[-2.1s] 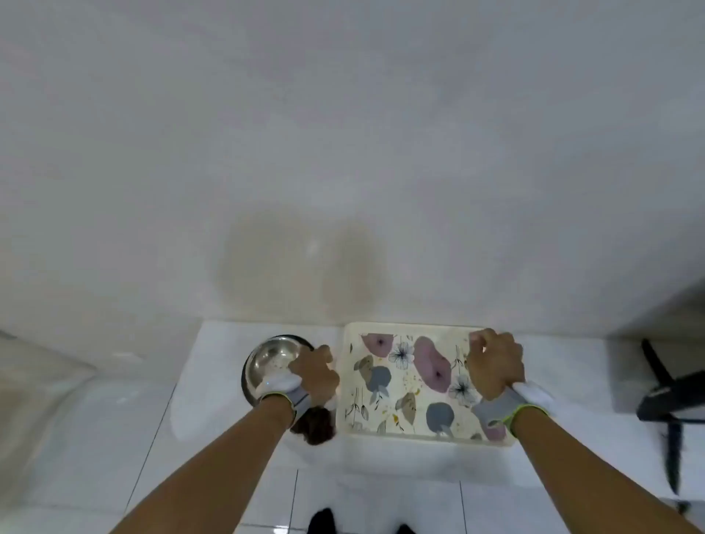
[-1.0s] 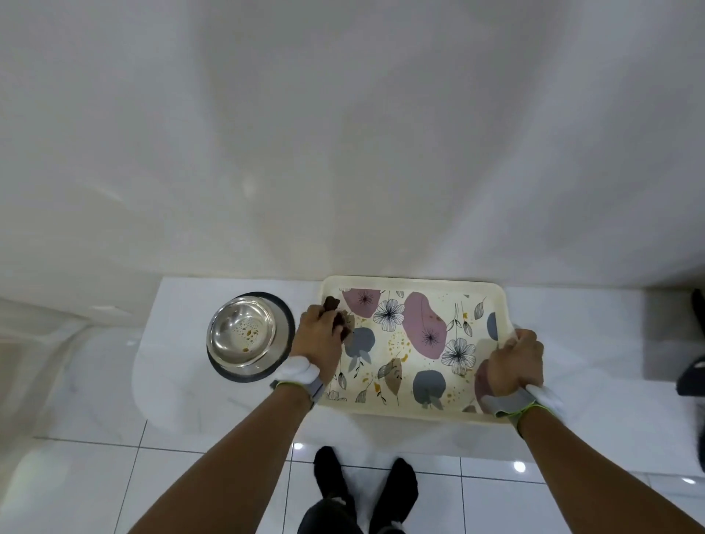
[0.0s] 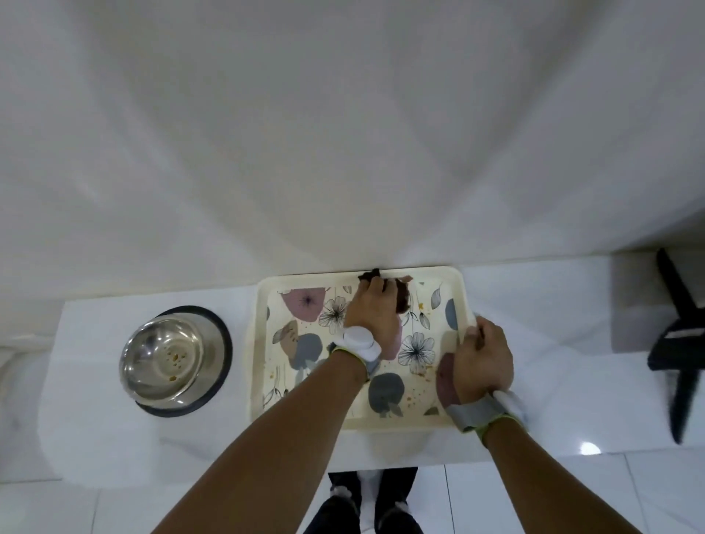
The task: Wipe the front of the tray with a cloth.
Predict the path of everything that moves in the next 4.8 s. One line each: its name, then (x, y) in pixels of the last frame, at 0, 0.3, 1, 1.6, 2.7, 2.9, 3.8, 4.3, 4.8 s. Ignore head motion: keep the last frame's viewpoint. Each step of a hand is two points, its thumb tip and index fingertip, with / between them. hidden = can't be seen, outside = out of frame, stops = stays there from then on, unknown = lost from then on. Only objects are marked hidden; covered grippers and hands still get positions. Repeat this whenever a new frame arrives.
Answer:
dark brown cloth: (391, 290) (438, 290) (453, 356) (451, 395) (357, 403) (296, 407) (310, 381) (345, 376) (357, 362)
left hand: (390, 315)/(388, 286) (419, 321)/(430, 308) (435, 384)/(441, 371) (425, 428)/(434, 416) (344, 434)/(358, 420) (285, 440)/(293, 431) (298, 406)/(304, 393) (337, 398)/(344, 383) (345, 384)/(352, 371)
right hand: (477, 327)/(475, 318) (481, 330)/(470, 316) (474, 333)/(466, 319) (475, 334)/(467, 320) (472, 342)/(469, 325) (472, 343)/(468, 327) (471, 342)/(469, 326) (470, 340)/(468, 325) (468, 337)/(468, 321)

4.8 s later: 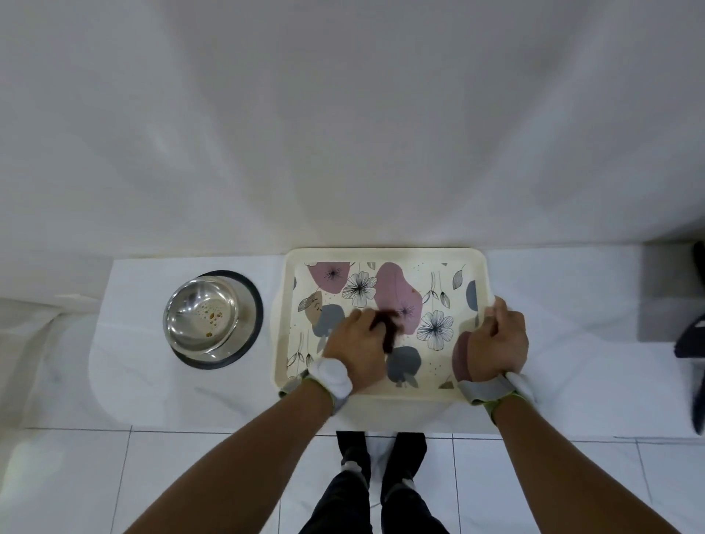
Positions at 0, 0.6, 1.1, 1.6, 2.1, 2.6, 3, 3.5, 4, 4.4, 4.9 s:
dark brown cloth: (387, 328) (425, 271) (418, 287) (440, 318) (392, 283) (368, 322) (311, 315) (309, 275) (377, 258) (470, 281) (478, 380)
left hand: (372, 351)/(379, 339) (413, 297)/(417, 280) (410, 306)/(408, 295) (412, 347)/(427, 319) (370, 307)/(386, 286) (360, 369)/(366, 344) (295, 342)/(305, 323) (305, 302)/(304, 294) (364, 279)/(366, 271) (452, 293)/(457, 290) (466, 384)/(470, 380)

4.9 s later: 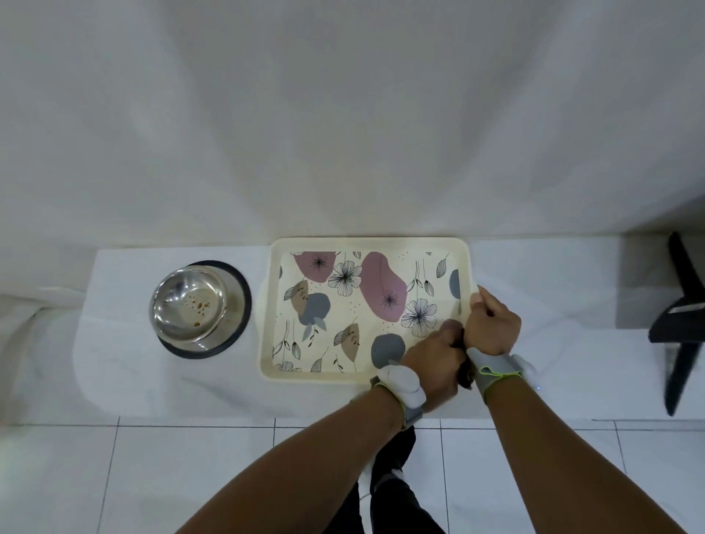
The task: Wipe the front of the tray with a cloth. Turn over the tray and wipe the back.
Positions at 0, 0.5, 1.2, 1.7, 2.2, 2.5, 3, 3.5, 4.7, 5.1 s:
cream floral tray: (367, 310) (372, 309) (372, 311) (371, 312) (369, 312) (370, 309) (359, 315) (359, 254) (376, 324) (376, 327)
dark brown cloth: (463, 366) (346, 362) (307, 285) (297, 251) (248, 343) (231, 341) (232, 342) (232, 342) (232, 342) (221, 348)
left hand: (451, 370)/(455, 366) (322, 377)/(327, 369) (283, 301)/(284, 295) (278, 261)/(284, 253) (226, 375)/(230, 364) (277, 387)/(270, 350) (323, 389)/(326, 388) (297, 250)/(310, 250) (348, 269)/(345, 246) (262, 357)/(259, 326)
right hand: (479, 298)/(476, 287) (482, 301)/(475, 287) (477, 300)/(474, 288) (476, 299)/(474, 287) (473, 318)/(470, 309) (479, 319)/(471, 312) (482, 304)/(478, 292) (509, 257)/(499, 245) (485, 295)/(472, 309) (477, 298)/(468, 297)

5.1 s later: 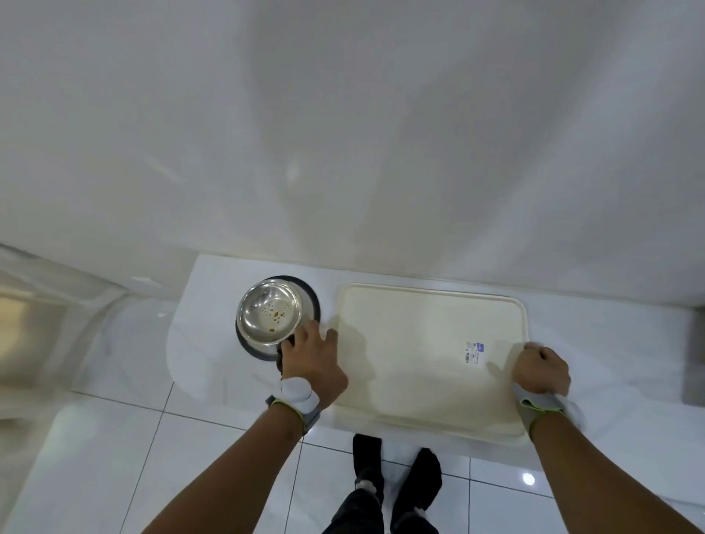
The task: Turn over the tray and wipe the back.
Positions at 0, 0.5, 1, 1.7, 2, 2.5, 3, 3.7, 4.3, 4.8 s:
dark brown cloth: (284, 355) (325, 339) (399, 325) (395, 319) (473, 326) (427, 303) (363, 380) (397, 376) (413, 383) (492, 409)
left hand: (330, 368)/(328, 340) (320, 351)/(325, 338) (388, 332)/(394, 325) (387, 331)/(391, 320) (463, 342)/(468, 323) (434, 315)/(438, 302) (359, 391)/(369, 376) (387, 391)/(401, 377) (403, 394)/(420, 380) (477, 410)/(500, 407)

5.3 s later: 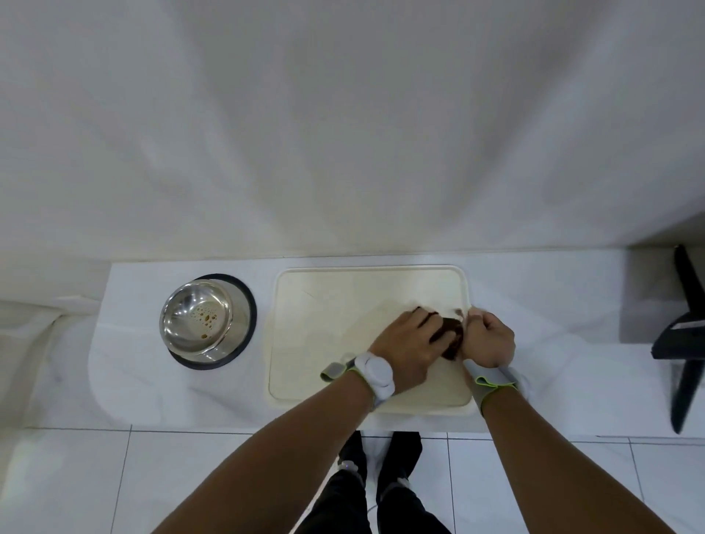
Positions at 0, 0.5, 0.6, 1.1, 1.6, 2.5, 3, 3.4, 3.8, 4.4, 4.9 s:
dark brown cloth: (448, 335) (387, 325) (366, 302) (393, 305) (290, 282) (398, 363) (410, 369) (411, 370) (362, 347) (262, 346) (248, 365)
left hand: (425, 347)/(442, 331) (374, 335)/(379, 326) (354, 313)/(357, 308) (380, 328)/(382, 319) (278, 295)/(281, 285) (384, 382)/(393, 361) (396, 389)/(400, 376) (402, 388)/(406, 374) (357, 362)/(360, 351) (257, 359)/(261, 343) (302, 295)/(300, 275)

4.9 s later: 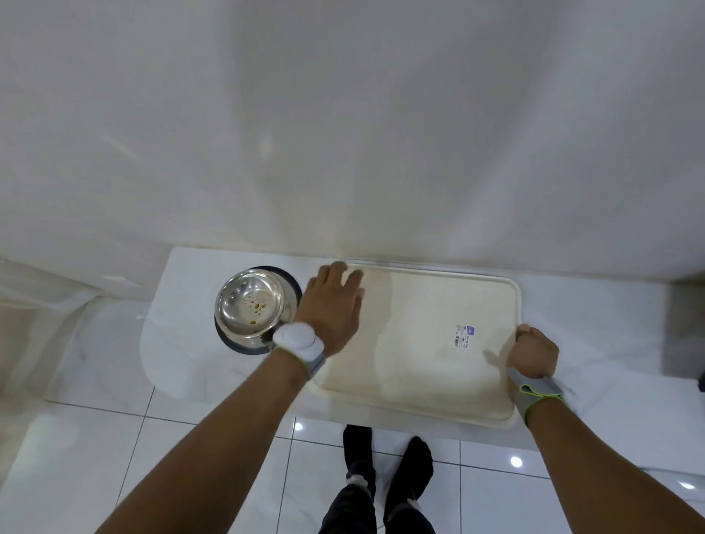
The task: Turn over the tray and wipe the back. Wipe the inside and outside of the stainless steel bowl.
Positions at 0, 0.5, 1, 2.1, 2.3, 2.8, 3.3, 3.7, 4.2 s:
cream floral tray: (416, 342) (416, 320) (434, 262) (424, 346) (424, 346) (430, 343) stops
dark brown cloth: (303, 350) (289, 367) (289, 367) (289, 367) (289, 367) (265, 364) (256, 341) (227, 294) (221, 296)
left hand: (358, 290)/(356, 273) (378, 247)/(375, 258) (386, 247)/(389, 259) (367, 416)/(381, 406) (372, 411)/(381, 393) (202, 323)/(212, 316) (215, 303)/(218, 291) stops
right hand: (520, 334)/(505, 335) (555, 304)/(533, 305) (473, 268)/(473, 272) (441, 426)/(439, 416) (420, 411)/(439, 416) (270, 359)/(286, 346) (266, 349)/(270, 339) (242, 291)/(248, 287) (234, 296)/(238, 296)

